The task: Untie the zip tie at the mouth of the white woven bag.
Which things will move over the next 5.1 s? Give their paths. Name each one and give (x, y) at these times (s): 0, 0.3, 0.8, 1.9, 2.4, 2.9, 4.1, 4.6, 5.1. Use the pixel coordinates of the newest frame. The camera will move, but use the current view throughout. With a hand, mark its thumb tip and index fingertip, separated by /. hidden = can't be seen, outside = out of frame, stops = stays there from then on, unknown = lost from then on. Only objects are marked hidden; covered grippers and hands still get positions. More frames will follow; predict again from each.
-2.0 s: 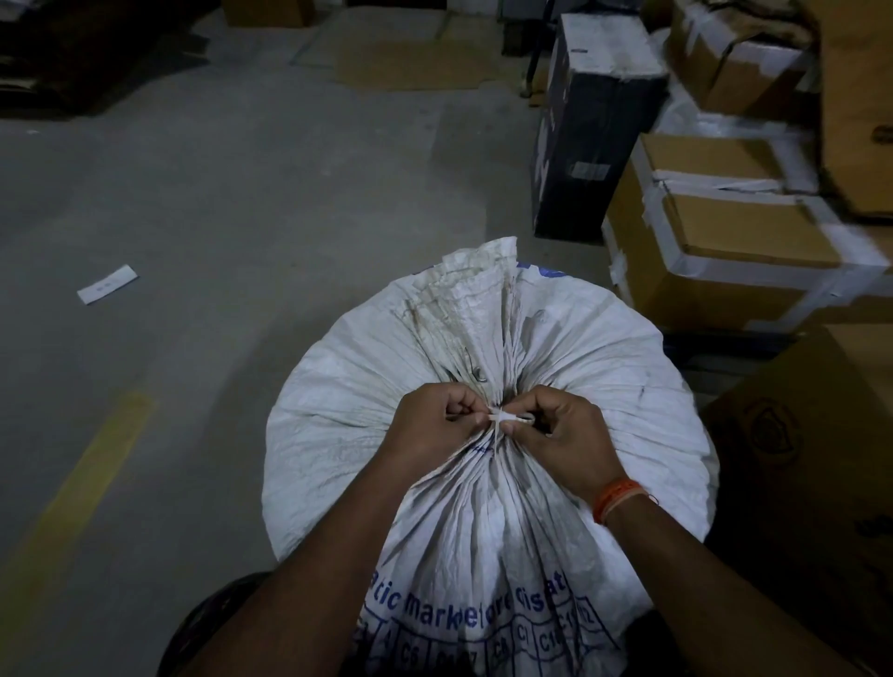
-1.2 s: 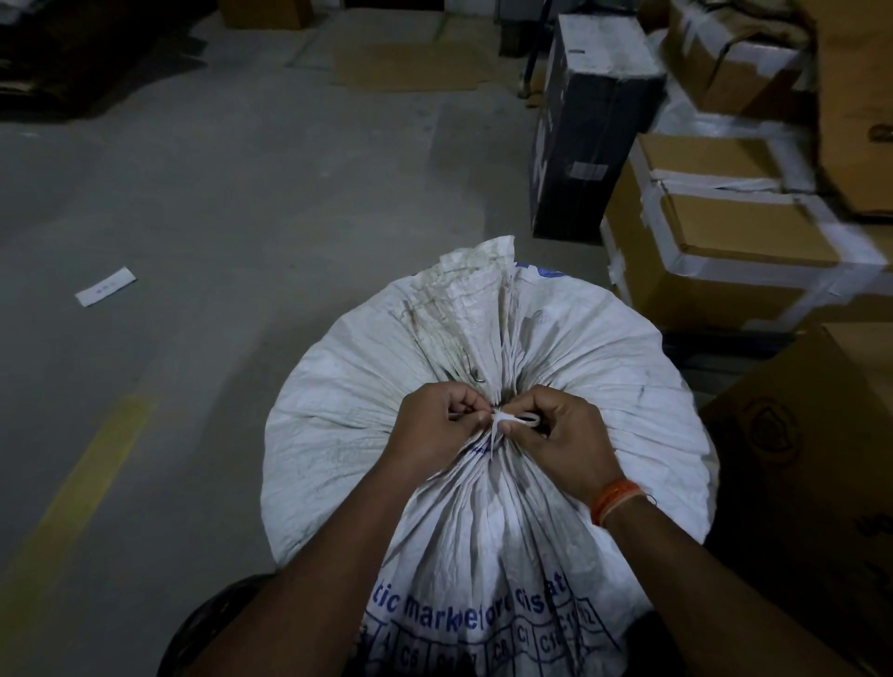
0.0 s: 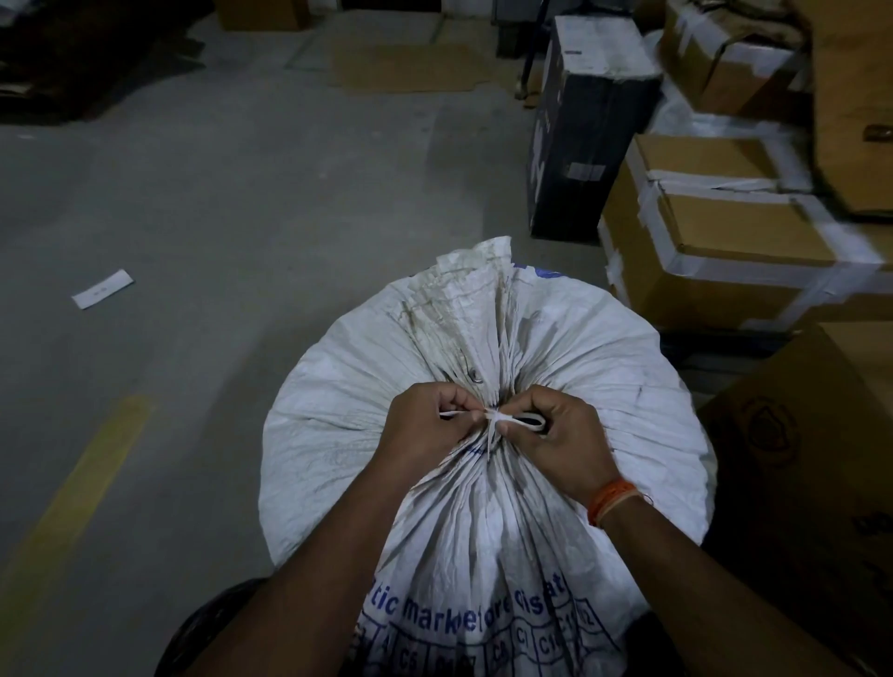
left hand: (479, 415)/(480, 416) (489, 417)/(492, 418) (479, 414)/(481, 415) (482, 415)/(486, 414) (489, 402)/(490, 415) (486, 416)/(476, 405) (487, 425)/(496, 416) (487, 428)/(489, 422) (482, 435)/(491, 432)

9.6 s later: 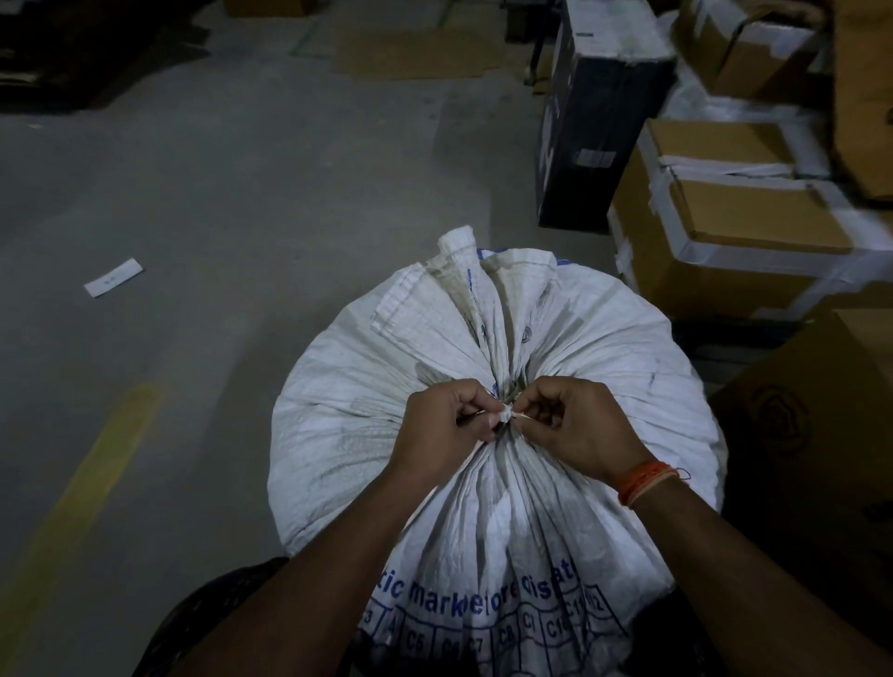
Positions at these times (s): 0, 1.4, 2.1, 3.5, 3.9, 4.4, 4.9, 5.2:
right hand: (520, 424)/(518, 414) (519, 424)/(522, 423) (522, 424)/(525, 427) (537, 426)/(541, 424) (525, 422)/(530, 422) (541, 424)/(545, 424) (527, 426)/(528, 422) (544, 422)/(544, 422)

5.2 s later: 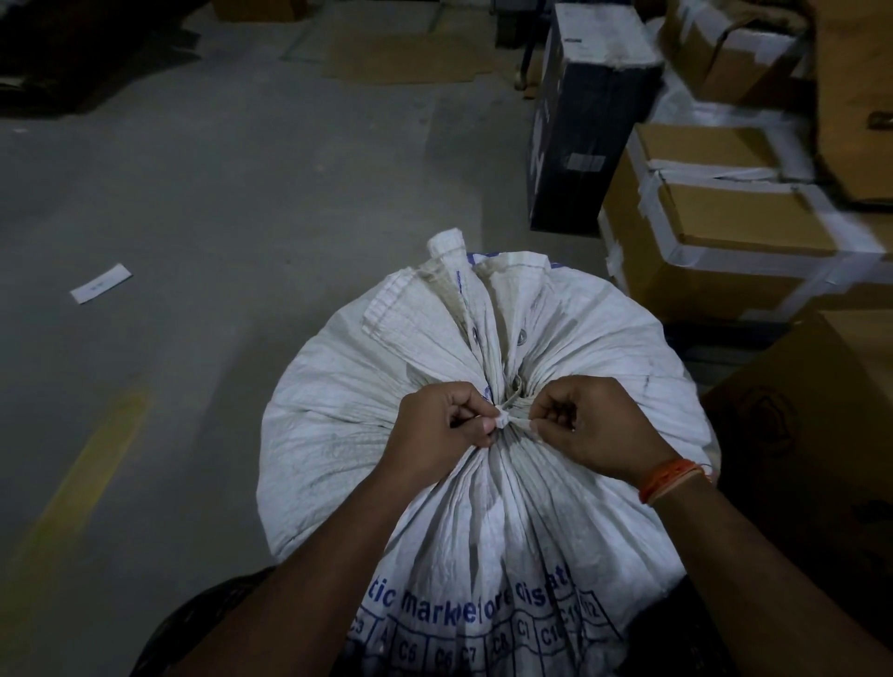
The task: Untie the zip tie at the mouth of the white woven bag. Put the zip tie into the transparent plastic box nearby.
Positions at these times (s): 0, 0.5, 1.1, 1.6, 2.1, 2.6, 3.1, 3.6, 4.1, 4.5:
white zip tie: (505, 419) (504, 419) (502, 418) (506, 417) (580, 427) (745, 527) outside outside outside outside
white woven bag: (488, 465) (489, 464) (489, 463) (488, 460) (500, 493) (496, 485) (623, 496) stops
left hand: (485, 423)/(490, 419) (489, 423)/(493, 418) (489, 402)/(487, 396) (486, 415)/(488, 410) (466, 411)/(474, 394) (553, 408)/(568, 396) (766, 376)/(796, 368) outside outside outside
right hand: (536, 426)/(536, 426) (517, 425)/(516, 421) (507, 434)/(498, 406) (513, 433)/(503, 411) (560, 441)/(578, 427) (722, 512)/(734, 518) outside outside outside outside

